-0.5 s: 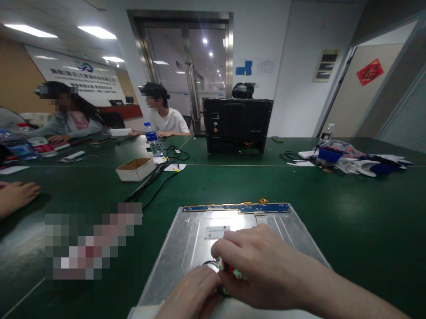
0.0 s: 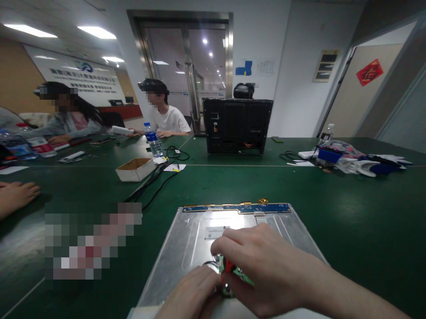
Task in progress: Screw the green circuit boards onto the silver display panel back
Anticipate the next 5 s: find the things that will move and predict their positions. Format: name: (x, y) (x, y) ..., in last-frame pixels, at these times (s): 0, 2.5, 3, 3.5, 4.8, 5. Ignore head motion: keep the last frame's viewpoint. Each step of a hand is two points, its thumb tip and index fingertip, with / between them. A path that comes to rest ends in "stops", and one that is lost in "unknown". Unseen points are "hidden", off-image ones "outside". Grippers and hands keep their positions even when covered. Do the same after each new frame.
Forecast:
right hand: (227, 282)/(220, 267) (222, 281)/(221, 267) (222, 278)/(221, 264) (226, 281)/(220, 264) (225, 275)/(222, 264) (223, 274)/(222, 263)

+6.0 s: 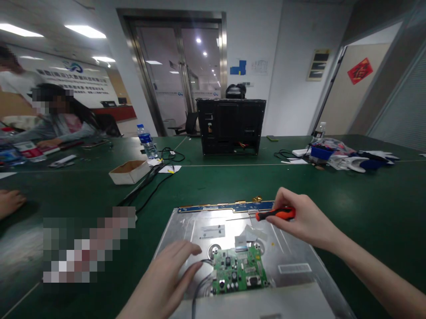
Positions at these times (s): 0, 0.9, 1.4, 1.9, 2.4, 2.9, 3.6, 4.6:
orange and black screwdriver: (268, 214) (279, 213) (281, 210) (279, 213) (279, 216) (279, 215) (287, 208) (265, 217)
left hand: (198, 262)/(202, 257) (232, 234)/(233, 238) (253, 244)/(255, 250) (254, 245)/(257, 252) (253, 246)/(256, 249) (256, 249)/(257, 249) (255, 249)/(259, 249) (252, 248)/(258, 250)
right hand: (267, 216)/(277, 213) (279, 212)/(281, 213) (282, 210)/(284, 210) (280, 213)/(282, 213) (279, 216)/(282, 213) (280, 217)/(283, 211) (289, 208)/(297, 197) (263, 219)/(259, 211)

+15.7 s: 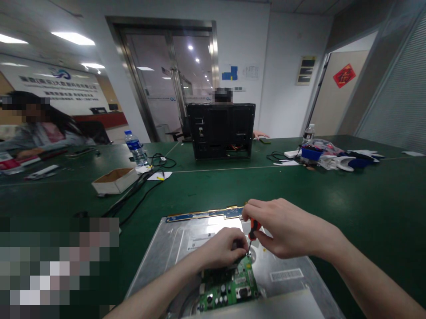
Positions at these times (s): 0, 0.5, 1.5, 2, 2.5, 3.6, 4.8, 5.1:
right hand: (257, 233)/(251, 228) (253, 232)/(250, 225) (254, 232)/(248, 224) (258, 232)/(247, 225) (252, 236)/(254, 228) (251, 238)/(252, 229) (254, 230)/(248, 225) (253, 235)/(251, 229)

